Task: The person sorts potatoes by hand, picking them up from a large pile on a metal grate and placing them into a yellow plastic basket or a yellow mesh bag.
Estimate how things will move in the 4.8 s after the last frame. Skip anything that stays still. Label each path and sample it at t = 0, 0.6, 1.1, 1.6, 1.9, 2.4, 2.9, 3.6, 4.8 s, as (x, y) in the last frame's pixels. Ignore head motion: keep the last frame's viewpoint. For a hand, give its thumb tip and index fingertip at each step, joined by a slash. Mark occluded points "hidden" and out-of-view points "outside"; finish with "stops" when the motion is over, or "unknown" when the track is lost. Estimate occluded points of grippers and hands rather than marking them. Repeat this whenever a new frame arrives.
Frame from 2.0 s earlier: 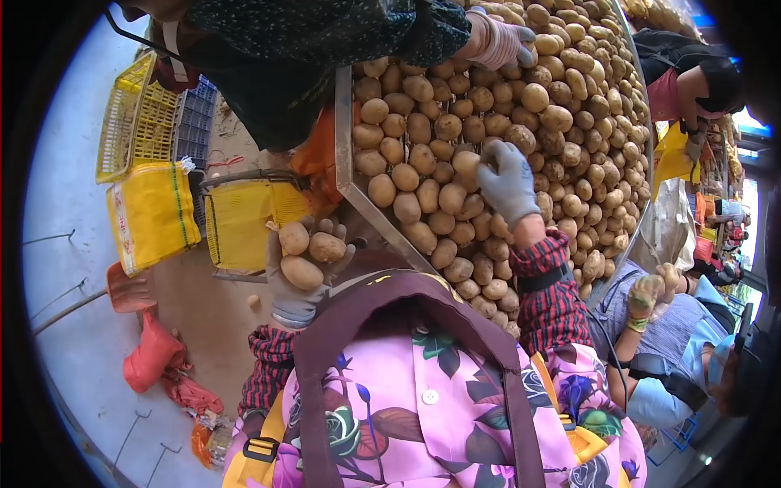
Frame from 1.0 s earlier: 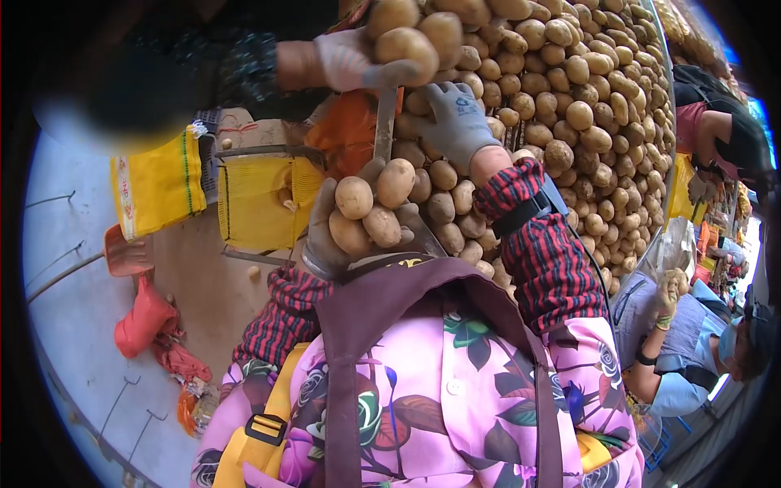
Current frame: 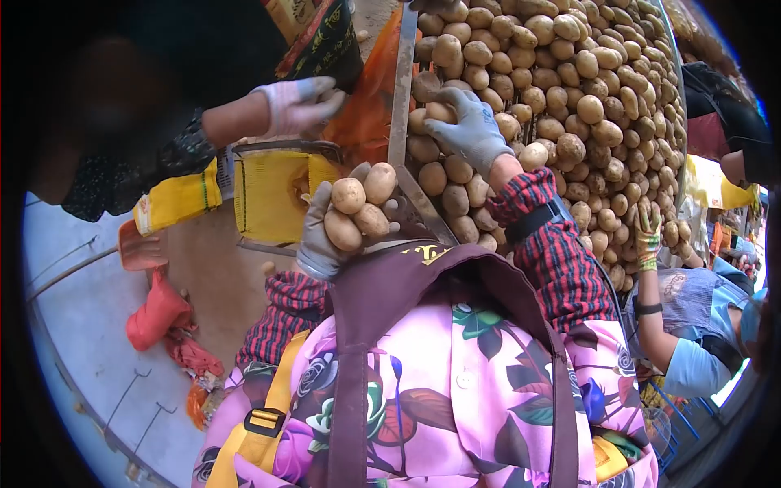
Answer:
handful of potatoes: (360, 206) (363, 205) (363, 194) (371, 197) (410, 198) (420, 197) (425, 189) (441, 188) (444, 393)
brown potato: (436, 116) (422, 122) (422, 135) (418, 140) (416, 139) (409, 143) (404, 142) (426, 135) (467, 391)
left hand: (319, 182)/(368, 168) (324, 178)/(369, 163) (328, 167)/(372, 156) (338, 167)/(375, 162) (391, 164)/(427, 169) (392, 159)/(437, 164) (398, 161)/(438, 164) (437, 167)/(448, 150) (433, 416)/(457, 410)
right hand: (421, 122)/(436, 94) (425, 141)/(430, 104) (416, 151)/(424, 119) (406, 146)/(417, 129) (402, 137)/(415, 131) (398, 144)/(405, 140) (397, 142)/(401, 141) (420, 132)/(412, 134) (473, 390)/(470, 381)

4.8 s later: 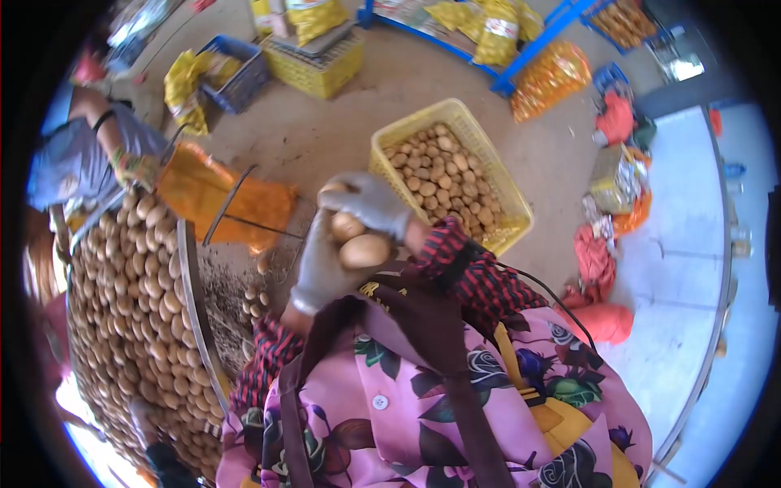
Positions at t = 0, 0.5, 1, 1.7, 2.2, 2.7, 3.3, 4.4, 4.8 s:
handful of large potatoes: hidden hidden hidden hidden hidden (144, 372) (158, 385) (158, 405) (167, 421)
left hand: (386, 241)/(357, 195) (332, 214)/(353, 217) (204, 356)/(211, 337) (159, 391)/(157, 388) (162, 406)/(158, 407) (141, 370)/(147, 377) (149, 392)/(142, 371) (160, 419)/(149, 398) (170, 435)/(157, 414)
right hand: (323, 201)/(326, 200) (486, 202)/(490, 215) (225, 290)/(230, 284) (151, 369)/(141, 370) (154, 352)/(147, 353) (143, 332)/(134, 336) (135, 376)/(136, 368) (135, 380)/(122, 379) (137, 394)/(129, 399)

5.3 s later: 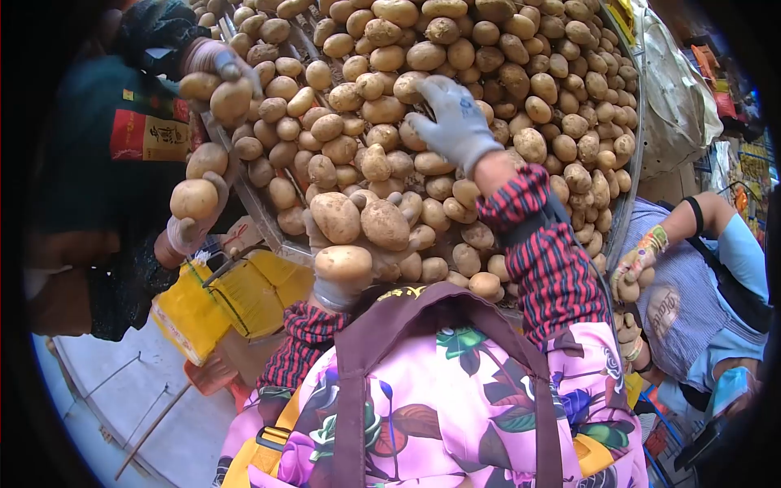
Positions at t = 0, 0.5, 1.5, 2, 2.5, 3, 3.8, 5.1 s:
handful of large potatoes: (355, 234) (332, 209) (419, 309) (297, 294) hidden hidden hidden hidden
pair of potatoes: (411, 88) (428, 96) (502, 346) (352, 308) hidden hidden hidden hidden
small pale potato: hidden hidden hidden hidden hidden (493, 259) (508, 350) hidden
left hand: (362, 232)/(366, 192) (329, 203)/(350, 172) (419, 313)/(450, 266) (268, 280)/(295, 277) (291, 258)/(307, 254) (449, 198)/(464, 165) (503, 295)/(521, 272) (488, 209)/(501, 223)
right hand: (411, 115)/(414, 85) (418, 117)/(422, 78) (525, 369)/(518, 327) (366, 312)/(351, 294) (380, 289)/(384, 273) (491, 266)/(500, 255) (517, 342)/(517, 335) (497, 252)/(523, 222)

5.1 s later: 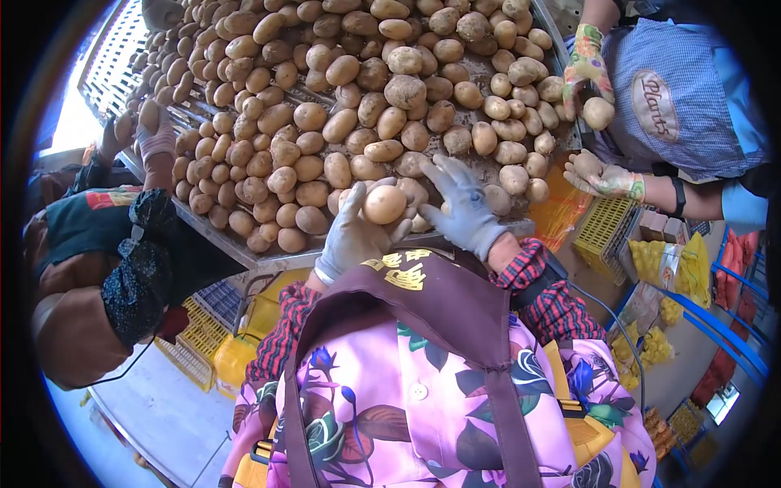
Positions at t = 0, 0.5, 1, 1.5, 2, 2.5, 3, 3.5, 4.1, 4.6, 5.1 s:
handful of round potatoes: (384, 204) (339, 201) (325, 174) (302, 166) (271, 202) (250, 255) (271, 321) hidden hidden hidden hidden
left hand: (358, 183)/(391, 183) (322, 171)/(334, 176) (295, 157)/(335, 137) (270, 154)/(311, 130) (229, 208)/(268, 169) (224, 262)/(248, 217) (267, 343)/(271, 319) (244, 162)/(220, 151) (251, 172)/(249, 159) (249, 216)/(250, 211) (248, 198)/(234, 191)
right hand: (421, 209)/(426, 165) (386, 108)/(386, 79) (367, 103)/(376, 86) (329, 77)/(329, 55) (305, 127)/(287, 110) (262, 267)/(230, 234) (301, 230)/(284, 207) (350, 172)/(351, 163) (327, 128)/(318, 115) (259, 172)/(241, 150) (254, 155)/(245, 150)

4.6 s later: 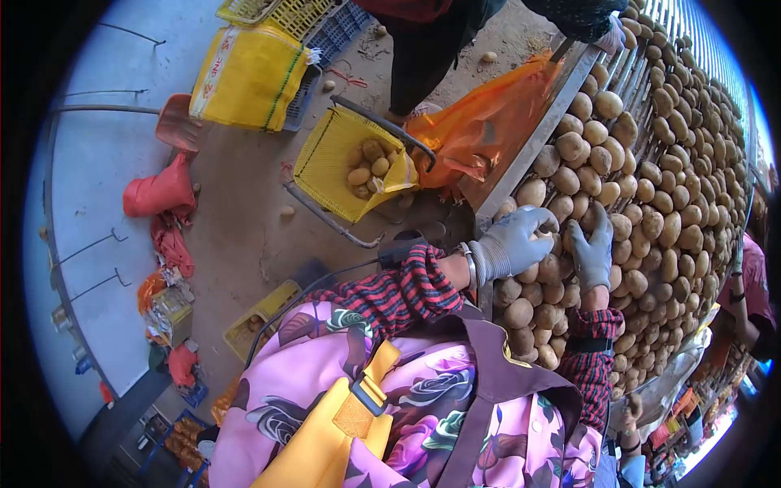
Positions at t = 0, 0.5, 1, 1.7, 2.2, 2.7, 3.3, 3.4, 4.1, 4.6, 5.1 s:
handful of small potatoes: hidden (587, 229) (586, 219) (600, 206) (621, 307) (512, 410) (378, 431) hidden hidden hidden hidden
left hand: (551, 241)/(549, 231) (565, 235)/(567, 194) (563, 216)/(552, 163) (579, 238)/(593, 211) (600, 311)/(615, 299) (498, 396)/(502, 396) (398, 427)/(393, 417) (416, 417)/(410, 410) (530, 293)/(533, 285) (598, 219)/(605, 201) (609, 262)/(607, 273)
right hand: (571, 223)/(597, 200) (591, 228)/(596, 210) (616, 198)/(602, 178) (612, 199)/(610, 175) (616, 315)/(632, 300) (508, 401)/(516, 404) (344, 427)/(345, 421) (350, 429)/(352, 424) (545, 308)/(568, 304) (584, 261)/(592, 255) (609, 263)/(620, 253)

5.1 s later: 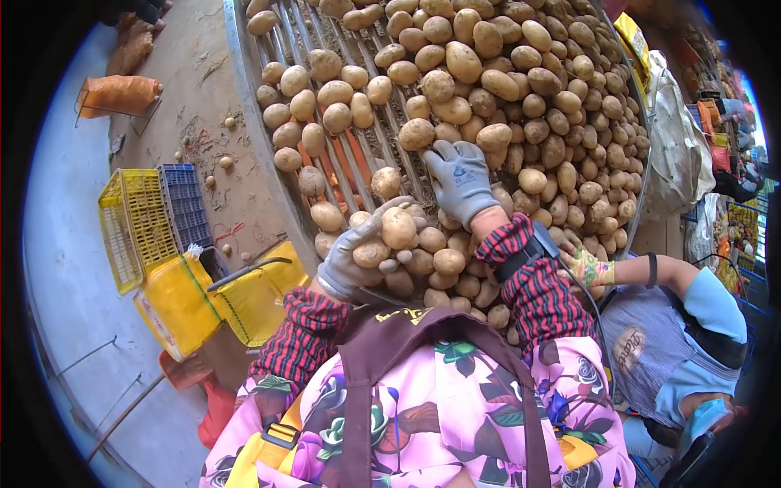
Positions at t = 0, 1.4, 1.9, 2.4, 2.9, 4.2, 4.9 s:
handful of tan potatoes: (387, 238) (381, 240) (384, 248) (363, 269) (333, 301) (287, 314) (275, 314)
left hand: (367, 214)/(410, 202) (382, 219)/(412, 222) (376, 220)/(407, 225) (340, 233)/(397, 236) (290, 286)/(339, 271) (246, 311)/(279, 282) (236, 313)/(264, 285)
right hand: (432, 174)/(429, 153) (405, 234)/(417, 233) (405, 251)/(417, 231) (467, 196)/(472, 176) (375, 254)/(370, 212) (387, 225)/(368, 203) (345, 267)/(352, 233)

